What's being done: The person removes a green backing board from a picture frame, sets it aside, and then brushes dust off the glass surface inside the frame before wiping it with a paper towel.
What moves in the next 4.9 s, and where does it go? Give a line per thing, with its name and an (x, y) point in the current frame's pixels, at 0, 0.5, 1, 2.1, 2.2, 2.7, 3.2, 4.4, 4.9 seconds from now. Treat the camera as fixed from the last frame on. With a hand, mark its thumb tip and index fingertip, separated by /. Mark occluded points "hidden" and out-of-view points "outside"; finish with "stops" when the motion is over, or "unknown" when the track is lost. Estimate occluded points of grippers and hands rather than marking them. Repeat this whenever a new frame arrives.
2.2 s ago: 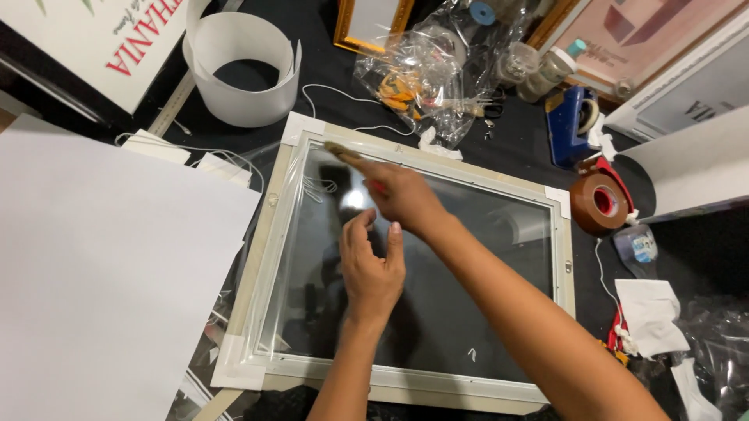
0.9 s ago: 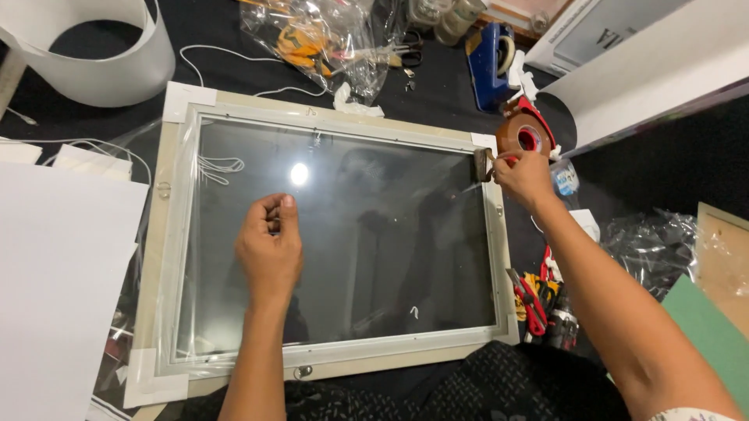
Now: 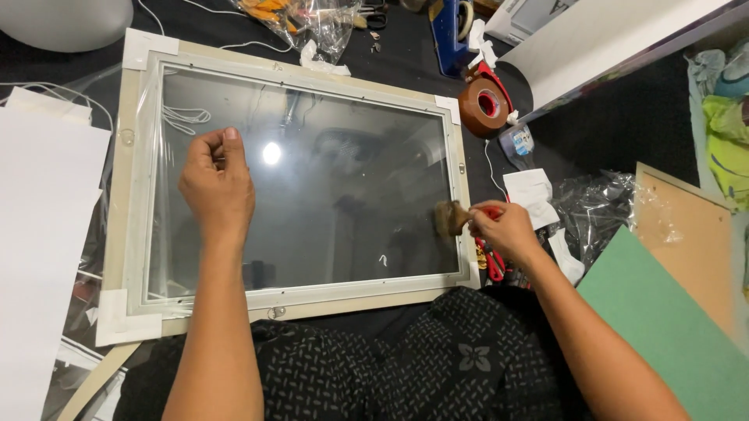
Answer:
paintbrush with wooden and red handle: (463, 216) (461, 244) (462, 226) (261, 263) (320, 256) (451, 255) (469, 219) (282, 248) (344, 204)
left hand: (226, 130)/(230, 142) (232, 135)/(232, 146) (235, 134)/(235, 144) (158, 118)/(174, 126) (160, 118)/(175, 128) (181, 125)/(192, 132) (194, 133)/(202, 139) (286, 172)/(268, 172) (293, 173)/(275, 172)
right hand: (475, 215)/(472, 217) (475, 221)/(473, 231) (476, 217)/(475, 227) (278, 246)/(270, 253) (333, 240)/(326, 247) (477, 237)/(465, 238) (474, 221)/(469, 220) (288, 243)/(288, 236) (363, 204)/(363, 200)

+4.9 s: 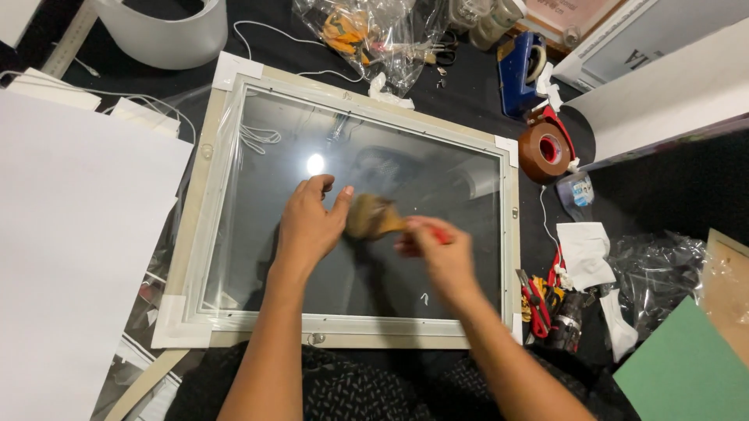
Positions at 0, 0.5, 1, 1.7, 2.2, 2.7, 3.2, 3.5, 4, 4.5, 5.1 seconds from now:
paintbrush with wooden and red handle: (390, 222) (523, 192) (333, 150) (564, 250) (550, 258) stops
white paper towel: (585, 254) (585, 254) (585, 254) (585, 254) (585, 254) (599, 260) (676, 226) (475, 241) (410, 276) (396, 263) (349, 258)
left hand: (348, 187)/(330, 183) (357, 194)/(340, 188) (337, 209)/(325, 198) (347, 211)/(330, 203) (341, 212)/(323, 205) (343, 214)/(325, 207) (411, 253)/(394, 240) (409, 257)/(418, 251) (390, 256)/(375, 234) (347, 204)/(328, 190) (260, 158)/(277, 155)
right hand: (409, 225)/(408, 220) (521, 186)/(521, 186) (351, 145)/(348, 146) (552, 283)/(547, 261) (582, 276)/(574, 267) (634, 289)/(635, 281) (702, 252)/(697, 241) (537, 282)/(536, 258) (446, 269)/(456, 248) (417, 269)/(410, 249) (331, 305)/(326, 274)

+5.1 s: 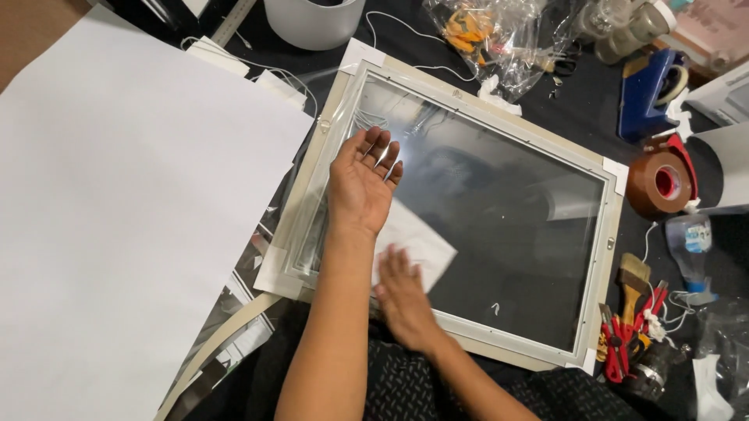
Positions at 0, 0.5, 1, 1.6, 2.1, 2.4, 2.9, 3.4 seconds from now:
white paper towel: (412, 247) (471, 267) (356, 234) (480, 284) (355, 259) (328, 238) (483, 305) (255, 231)
left hand: (358, 134)/(372, 134) (231, 110)/(251, 98) (266, 123)/(277, 121) (341, 144)/(346, 144) (425, 207)/(415, 196) (356, 237)/(320, 202) (478, 301)/(467, 261) (286, 218)/(245, 191)
right hand: (387, 287)/(387, 258) (465, 256)/(469, 245) (325, 265)/(321, 230) (443, 263)/(480, 259) (454, 307)/(442, 279) (566, 274)/(560, 262) (544, 254)/(531, 241) (542, 262)/(527, 248)

